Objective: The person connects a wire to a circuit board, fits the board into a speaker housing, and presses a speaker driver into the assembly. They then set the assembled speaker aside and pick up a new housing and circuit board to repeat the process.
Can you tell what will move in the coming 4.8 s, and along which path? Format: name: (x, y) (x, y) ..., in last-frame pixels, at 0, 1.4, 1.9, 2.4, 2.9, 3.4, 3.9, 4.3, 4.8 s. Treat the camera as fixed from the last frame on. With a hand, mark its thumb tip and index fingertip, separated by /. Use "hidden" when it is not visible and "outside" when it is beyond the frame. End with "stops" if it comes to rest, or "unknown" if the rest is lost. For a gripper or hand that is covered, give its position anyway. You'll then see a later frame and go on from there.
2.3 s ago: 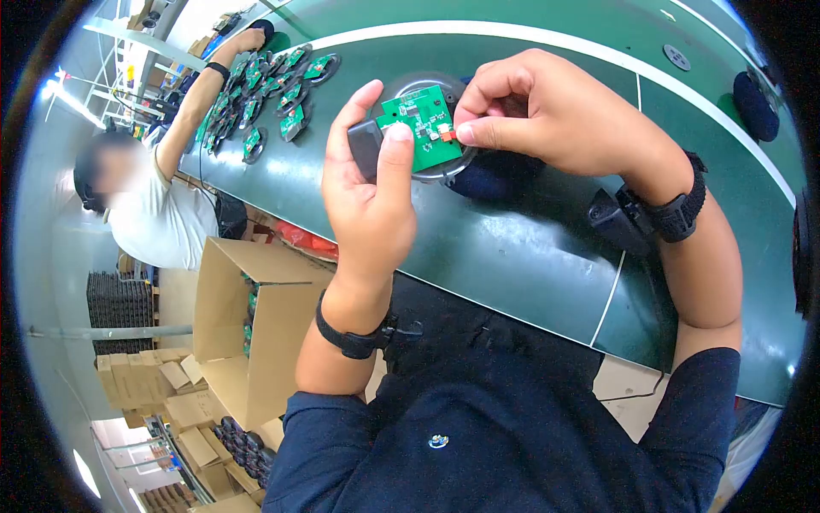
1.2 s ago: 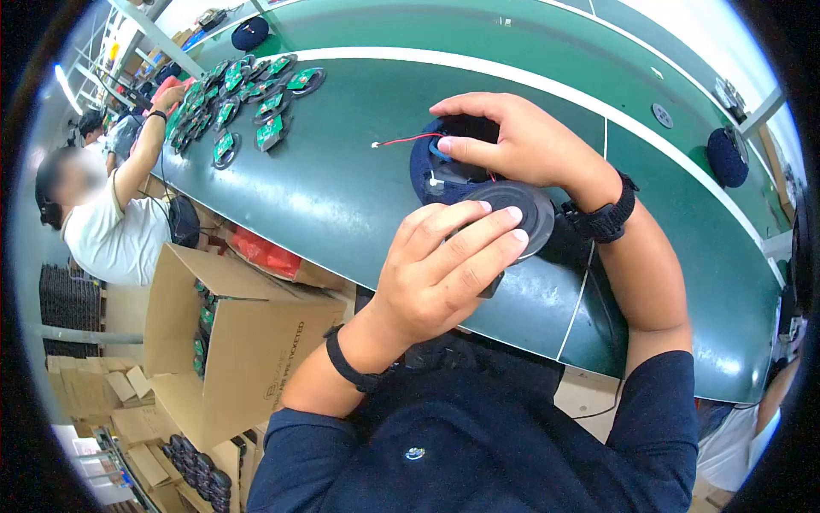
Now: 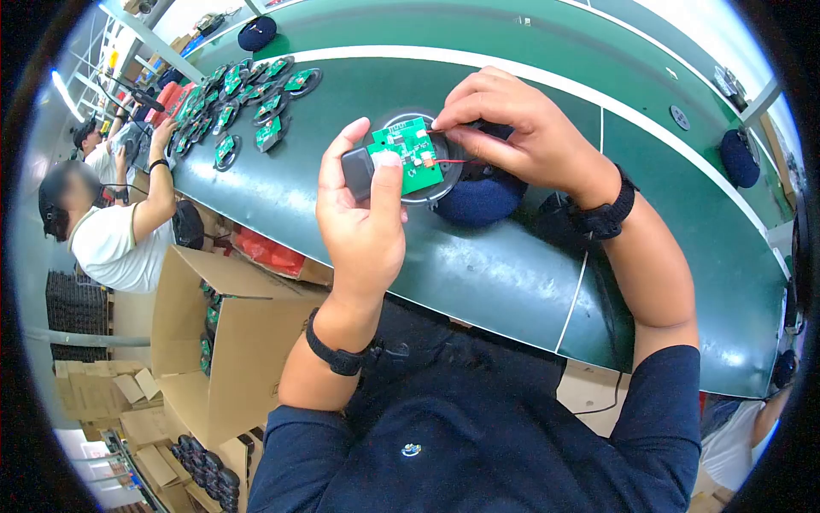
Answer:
round black cover with green circuit board: (409, 158) (410, 157) (425, 160) (427, 156) (429, 157) (431, 153) (426, 147) (434, 142) (468, 114)
left hand: (393, 157)/(369, 125) (398, 156)/(370, 121) (413, 159)/(385, 113) (417, 156)/(392, 111) (420, 157)/(393, 110) (429, 153)/(402, 105) (418, 147)/(386, 108) (419, 135)/(394, 103) (444, 149)/(476, 97)
right hand: (455, 144)/(448, 129) (457, 162)/(457, 149) (470, 170)/(469, 165) (462, 165)/(474, 171) (463, 166)/(478, 170) (466, 161)/(483, 172) (455, 148)/(497, 131) (471, 117)/(479, 127) (504, 113)/(473, 95)

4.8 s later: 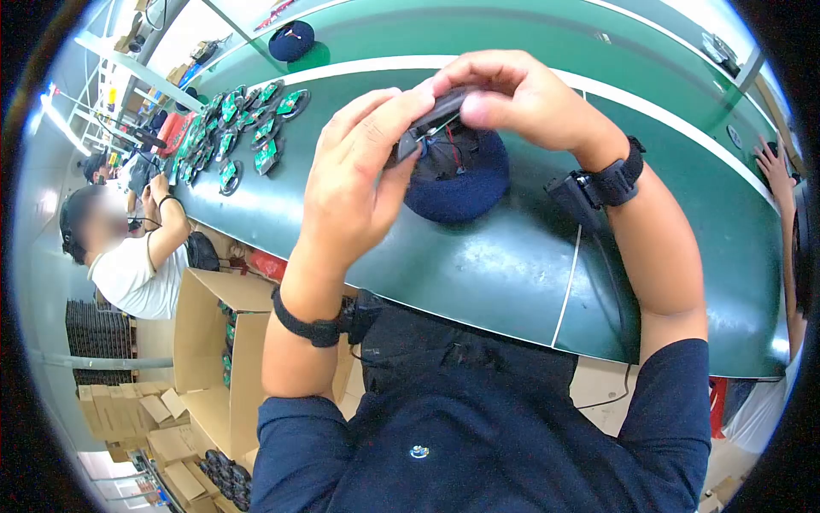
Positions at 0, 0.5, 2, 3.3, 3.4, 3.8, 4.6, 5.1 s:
round black cover with green circuit board: (433, 118) (444, 141) (436, 136) (588, 16) stops
navy fabric speaker housing: (457, 169) (459, 179) (433, 153) (585, 38) stops
navy fabric speaker housing: (292, 41) (292, 41) (292, 41) (292, 41) (326, 12) outside (433, 180) (416, 177)
small gray perforated disc: hidden hidden (411, 7) (472, 32) stops
left hand: (410, 156)/(427, 103) (418, 152)/(419, 106) (407, 16)/(407, 14) (383, 17)/(360, 8) (367, 9)/(339, 2) (381, 27)/(368, 14) (445, 212)/(416, 145) (443, 199)/(424, 136)
right hand: (457, 113)/(430, 100) (435, 194)/(425, 115) (439, 201)/(433, 116) (494, 121)/(486, 124) (492, 128)/(475, 119) (494, 102)/(482, 105) (478, 149)/(477, 104) (510, 163)/(519, 150)

